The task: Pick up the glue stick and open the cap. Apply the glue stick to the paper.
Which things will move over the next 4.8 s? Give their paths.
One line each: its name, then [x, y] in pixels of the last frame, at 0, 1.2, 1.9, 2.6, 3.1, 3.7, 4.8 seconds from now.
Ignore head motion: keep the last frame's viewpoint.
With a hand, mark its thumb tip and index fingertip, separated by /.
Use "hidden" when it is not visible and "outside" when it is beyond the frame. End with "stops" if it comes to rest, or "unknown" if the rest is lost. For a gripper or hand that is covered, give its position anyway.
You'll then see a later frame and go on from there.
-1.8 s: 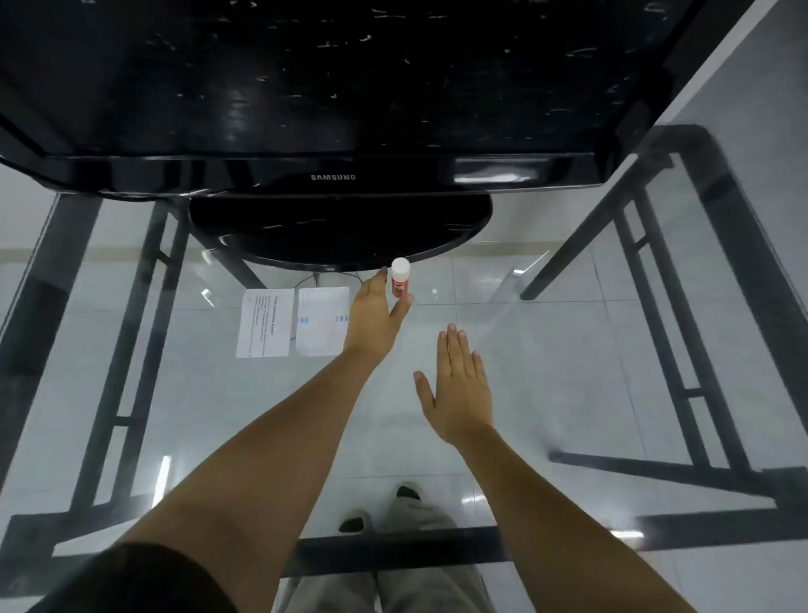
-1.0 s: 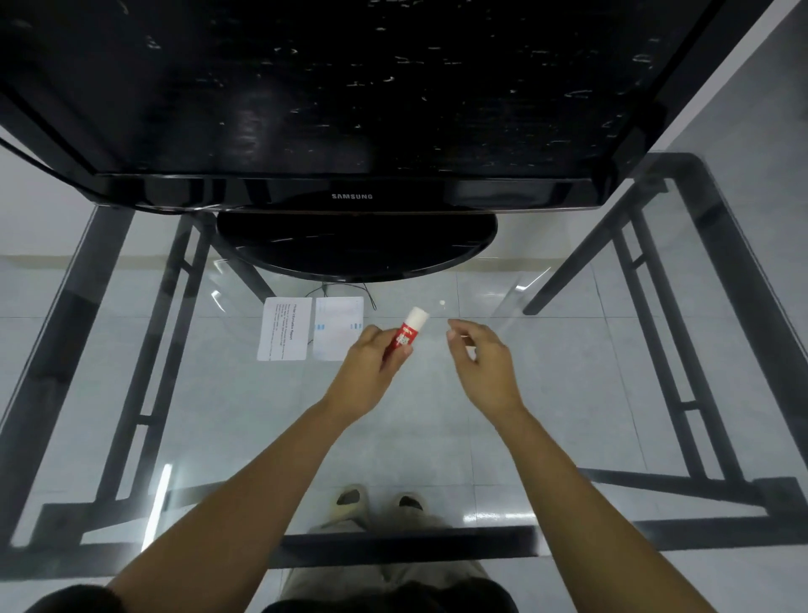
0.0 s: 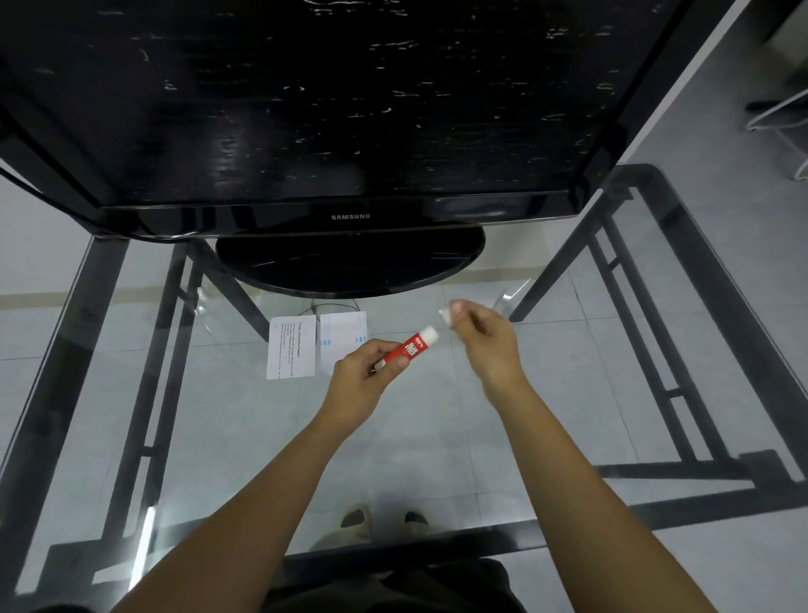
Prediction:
red glue stick: [408, 350] [382, 322] [408, 329] [402, 332] [399, 330] [401, 327] [402, 323]
left hand: [406, 358]/[405, 349] [379, 330]/[379, 318] [376, 338]/[388, 341] [387, 358]/[379, 350] [379, 355]/[375, 347] [380, 356]/[374, 348] [371, 343]/[384, 344]
right hand: [451, 305]/[447, 305] [439, 311]/[455, 289] [416, 315]/[417, 339] [408, 325]/[396, 335] [404, 326]/[395, 331] [403, 322]/[397, 328] [403, 318]/[394, 330]

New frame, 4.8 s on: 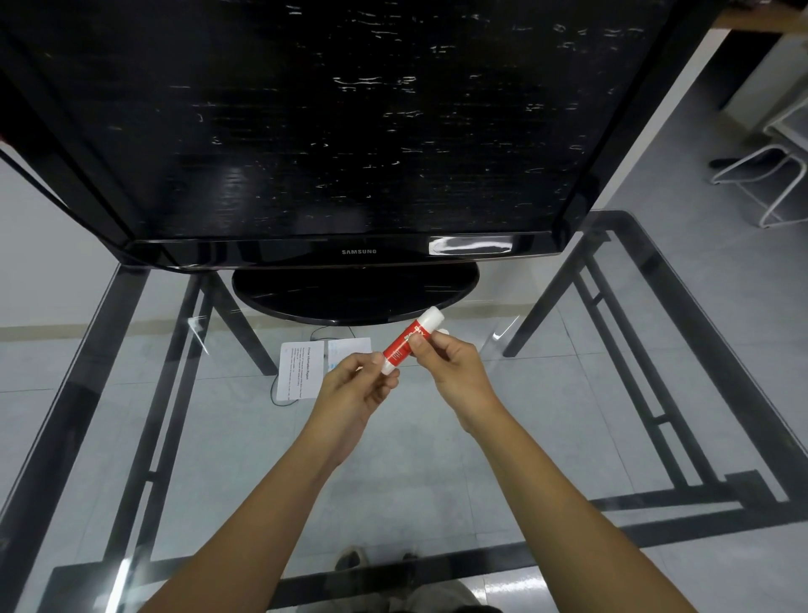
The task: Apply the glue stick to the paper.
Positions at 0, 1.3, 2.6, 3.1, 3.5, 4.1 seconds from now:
red glue stick: [409, 340] [301, 327] [325, 390] [352, 390] [364, 399] [365, 391]
white paper with blue marks: [348, 350] [349, 364] [380, 391] stops
left hand: [381, 358]/[392, 359] [279, 349]/[287, 341] [305, 380]/[307, 373] [363, 397]/[360, 383] [373, 410]/[370, 396] [373, 399]/[368, 389]
right hand: [411, 335]/[403, 345] [354, 375]/[377, 355] [391, 407]/[395, 382] stops

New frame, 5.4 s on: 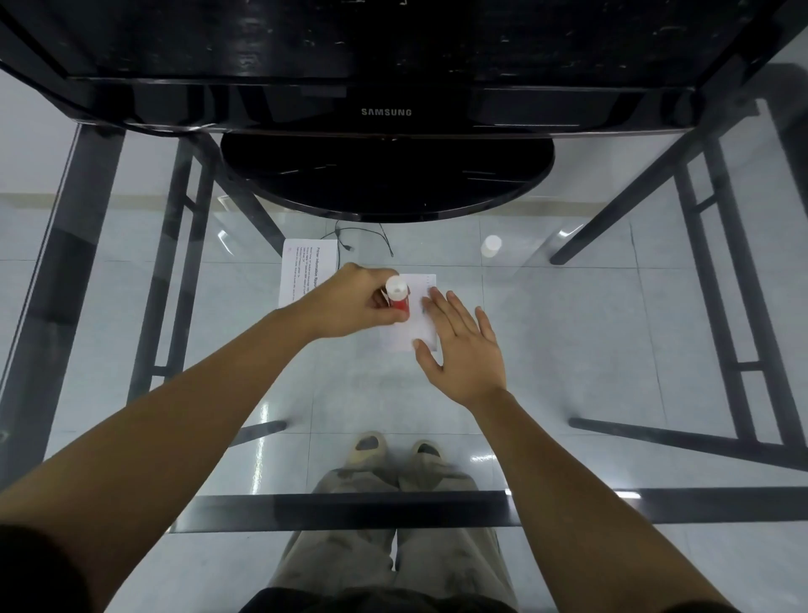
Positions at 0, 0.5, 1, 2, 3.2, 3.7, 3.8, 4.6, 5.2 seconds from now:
red glue stick: [398, 297] [402, 284] [399, 261] [428, 272] [414, 257] [415, 321] [417, 320] [419, 305] [418, 281]
left hand: [406, 318]/[402, 303] [407, 300]/[403, 285] [407, 279]/[404, 263] [432, 288]/[430, 272] [423, 275]/[420, 256] [422, 336]/[431, 318] [422, 337]/[431, 320] [426, 320]/[428, 306] [427, 298]/[425, 281]
right hand: [418, 337]/[429, 296] [418, 336]/[429, 295] [417, 337]/[428, 300] [416, 338]/[429, 309] [429, 333]/[427, 305] [429, 343]/[438, 294] [428, 344]/[438, 294] [437, 341]/[440, 293] [425, 343]/[439, 290]

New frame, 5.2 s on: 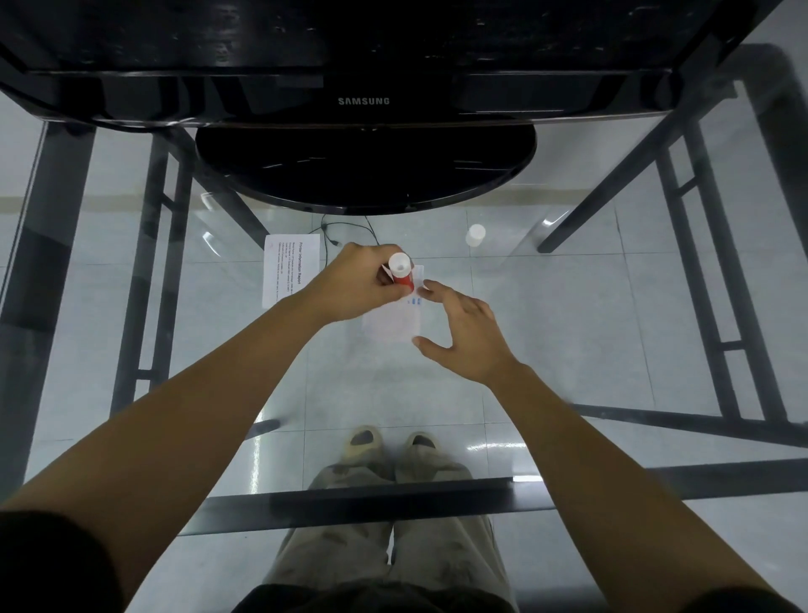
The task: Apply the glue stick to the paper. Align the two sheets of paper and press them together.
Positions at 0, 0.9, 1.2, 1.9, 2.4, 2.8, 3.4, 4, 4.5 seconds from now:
red glue stick: [401, 273] [376, 270] [355, 278] [411, 229] [455, 220] stops
white paper with blue marks: [393, 306] [393, 306] [393, 306] [393, 306] [393, 306] [393, 306] [392, 302] [395, 302] [439, 287]
white paper with black text: [290, 268] [290, 268] [290, 268] [290, 268] [290, 268] [290, 268] [290, 274] [309, 295] [378, 301]
left hand: [412, 290]/[409, 272] [388, 291]/[380, 276] [368, 289]/[363, 275] [420, 241]/[411, 226] [459, 237]/[454, 214] [429, 247]/[428, 212] [287, 321]/[290, 295] [295, 322]/[297, 298] [364, 324]/[369, 303]
right hand: [412, 335]/[424, 282] [409, 333]/[425, 281] [411, 331]/[423, 280] [455, 308]/[468, 271] [460, 309]/[480, 271] [461, 310]/[481, 272] [393, 330]/[427, 297] [406, 331]/[419, 301] [450, 318]/[461, 301]

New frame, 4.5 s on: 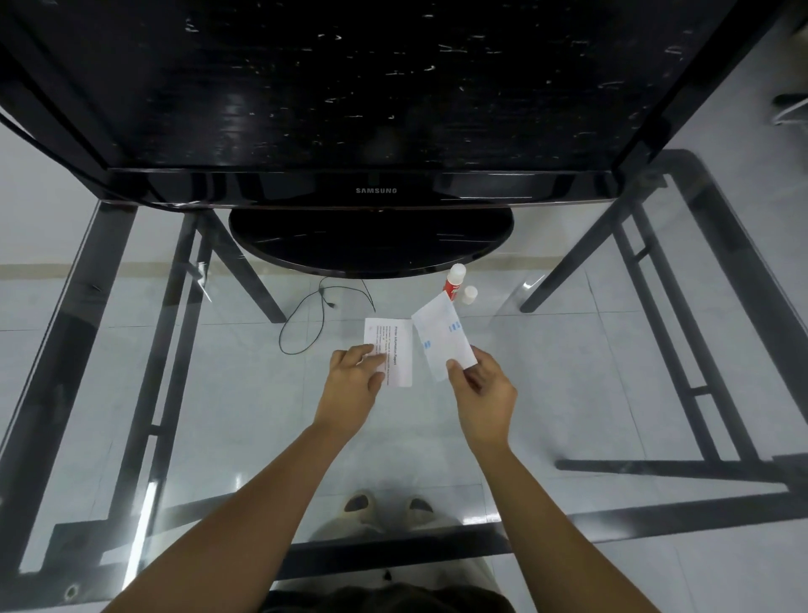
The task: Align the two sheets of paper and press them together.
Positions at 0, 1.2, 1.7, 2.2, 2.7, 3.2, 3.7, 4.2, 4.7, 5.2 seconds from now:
white paper with blue marks: [443, 336] [399, 341] [396, 364] [392, 352] stops
white paper with black text: [388, 351] [377, 377] [377, 377] hidden hidden hidden hidden hidden hidden hidden
left hand: [374, 373]/[378, 354] [384, 329]/[389, 331] [381, 348]/[385, 345] [368, 341]/[361, 323] [371, 343]/[364, 327] [371, 341]/[362, 324] [373, 339]/[362, 323] [371, 339]/[360, 324] [378, 371]/[368, 352] [385, 379]/[373, 346]
right hand: [452, 364]/[461, 349] [396, 389]/[401, 359] [418, 347]/[418, 341] [411, 334]/[419, 324] [413, 334]/[418, 325] [414, 334]/[418, 324] [413, 333]/[420, 321] [402, 347]/[406, 315] [397, 356]/[406, 317] [405, 351]/[408, 316]

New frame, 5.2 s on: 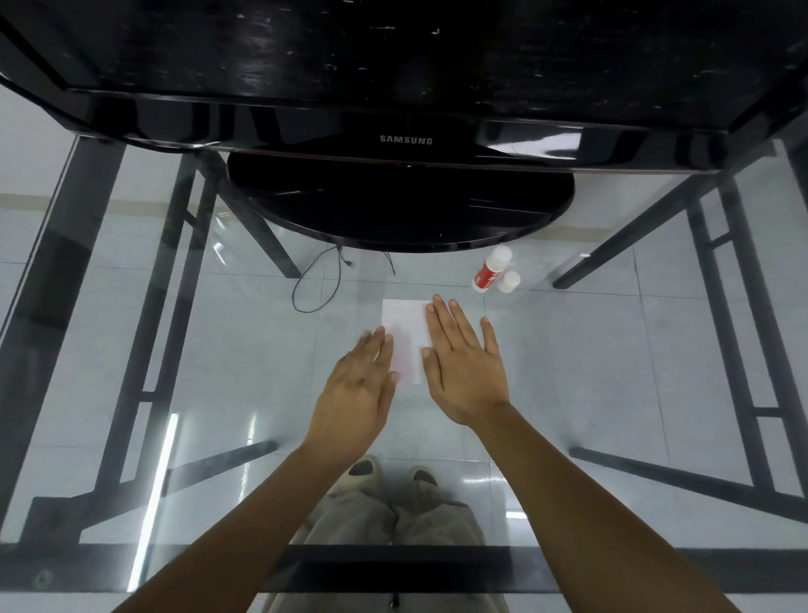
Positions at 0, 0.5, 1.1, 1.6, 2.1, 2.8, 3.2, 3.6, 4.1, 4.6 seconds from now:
left hand: [400, 380]/[389, 337] [400, 406]/[393, 360] [410, 394]/[397, 339] [400, 351]/[390, 303] [409, 350]/[406, 306] [402, 344]/[393, 300] [397, 344]/[392, 302] [394, 349]/[389, 306] [381, 369]/[358, 328] [395, 344]/[384, 303]

